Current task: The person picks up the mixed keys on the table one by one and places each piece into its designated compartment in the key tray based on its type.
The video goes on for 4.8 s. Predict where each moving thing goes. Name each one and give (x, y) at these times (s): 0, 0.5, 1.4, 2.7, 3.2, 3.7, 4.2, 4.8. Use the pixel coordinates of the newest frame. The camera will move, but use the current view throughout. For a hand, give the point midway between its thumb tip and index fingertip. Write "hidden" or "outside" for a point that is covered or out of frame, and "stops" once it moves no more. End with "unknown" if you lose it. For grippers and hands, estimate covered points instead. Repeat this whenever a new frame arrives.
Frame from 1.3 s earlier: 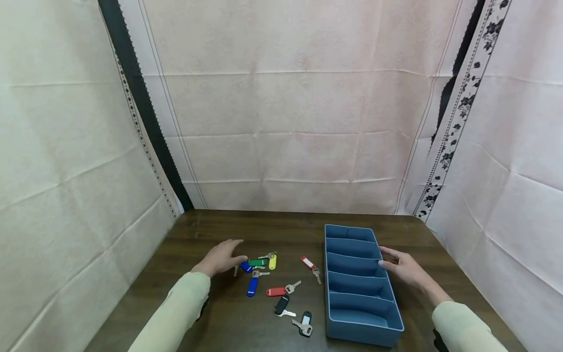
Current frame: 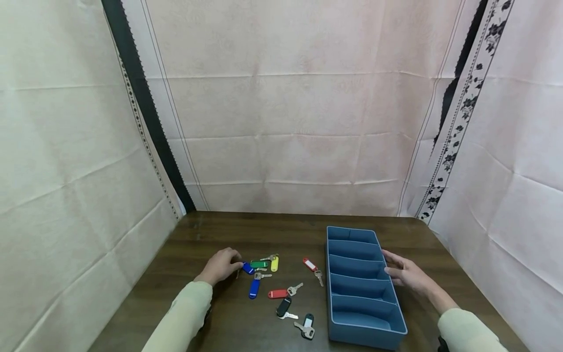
key with blue tag: (247, 268) (249, 268) (243, 267) (300, 233) (327, 228) (342, 223) hidden hidden
left hand: (240, 264) (242, 265) (240, 257) (298, 223) (325, 219) (341, 217) (331, 216) (306, 217)

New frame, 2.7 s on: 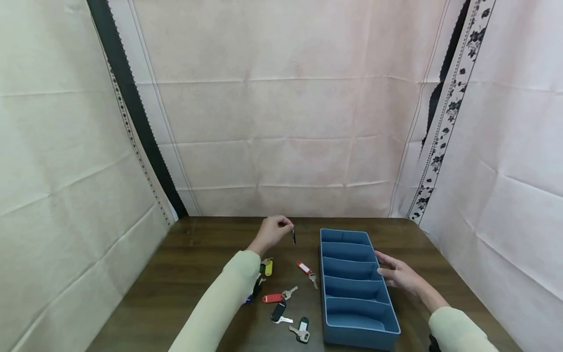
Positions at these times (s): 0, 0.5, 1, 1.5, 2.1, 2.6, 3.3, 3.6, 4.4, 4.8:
key with blue tag: (294, 236) (320, 230) (335, 225) hidden hidden hidden hidden hidden hidden hidden
left hand: (291, 226) (318, 221) (334, 219) (324, 218) (299, 220) (272, 228) (250, 257) (248, 272) (252, 284) (251, 284)

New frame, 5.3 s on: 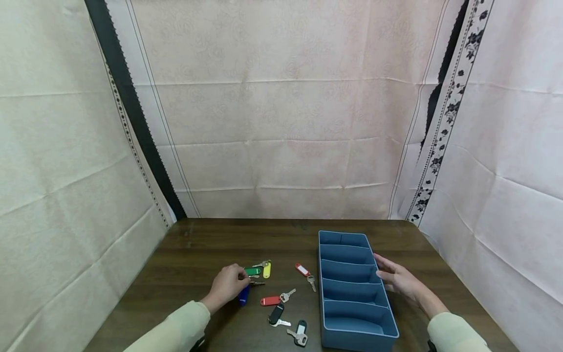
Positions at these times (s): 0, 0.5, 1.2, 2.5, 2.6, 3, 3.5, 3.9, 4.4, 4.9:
key with blue tag: (245, 292) (253, 277) (267, 261) (299, 239) (304, 236) (320, 231) (335, 229) (339, 240) hidden hidden
left hand: (247, 282) (252, 271) (265, 253) (299, 230) (303, 228) (320, 221) (336, 220) (338, 219) (328, 218) (307, 220)

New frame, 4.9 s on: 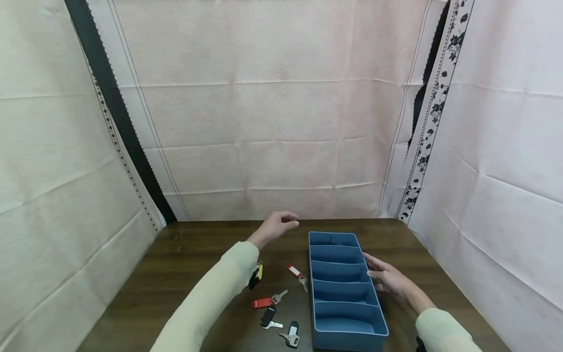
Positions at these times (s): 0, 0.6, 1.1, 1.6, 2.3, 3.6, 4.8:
left hand: (297, 221) (267, 225) (245, 234) (233, 249) (231, 268) (233, 274) (234, 258)

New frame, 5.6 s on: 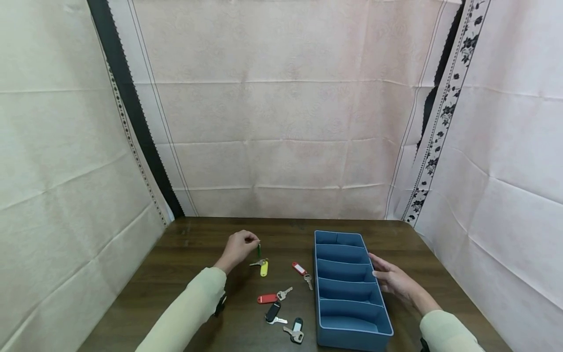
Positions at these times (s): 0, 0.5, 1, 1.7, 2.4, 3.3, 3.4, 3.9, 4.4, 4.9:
key with green tag: (259, 251) (273, 246) (289, 241) (314, 241) (335, 246) hidden hidden hidden hidden hidden
left hand: (257, 242) (270, 237) (287, 233) (314, 231) (335, 236) (324, 231) (320, 230) (298, 225) (282, 228) (269, 237)

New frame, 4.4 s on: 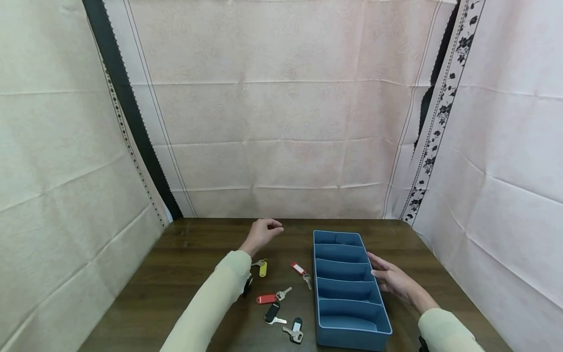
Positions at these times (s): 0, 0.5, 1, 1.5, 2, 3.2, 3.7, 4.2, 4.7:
key with yellow tag: (263, 268) (263, 268) (263, 268) (263, 269) (263, 268) (272, 252) (284, 249) (297, 248) (314, 249)
left hand: (280, 228) (268, 238) (263, 251) (264, 260) (263, 261) (270, 246) (281, 239) (294, 238) (312, 239)

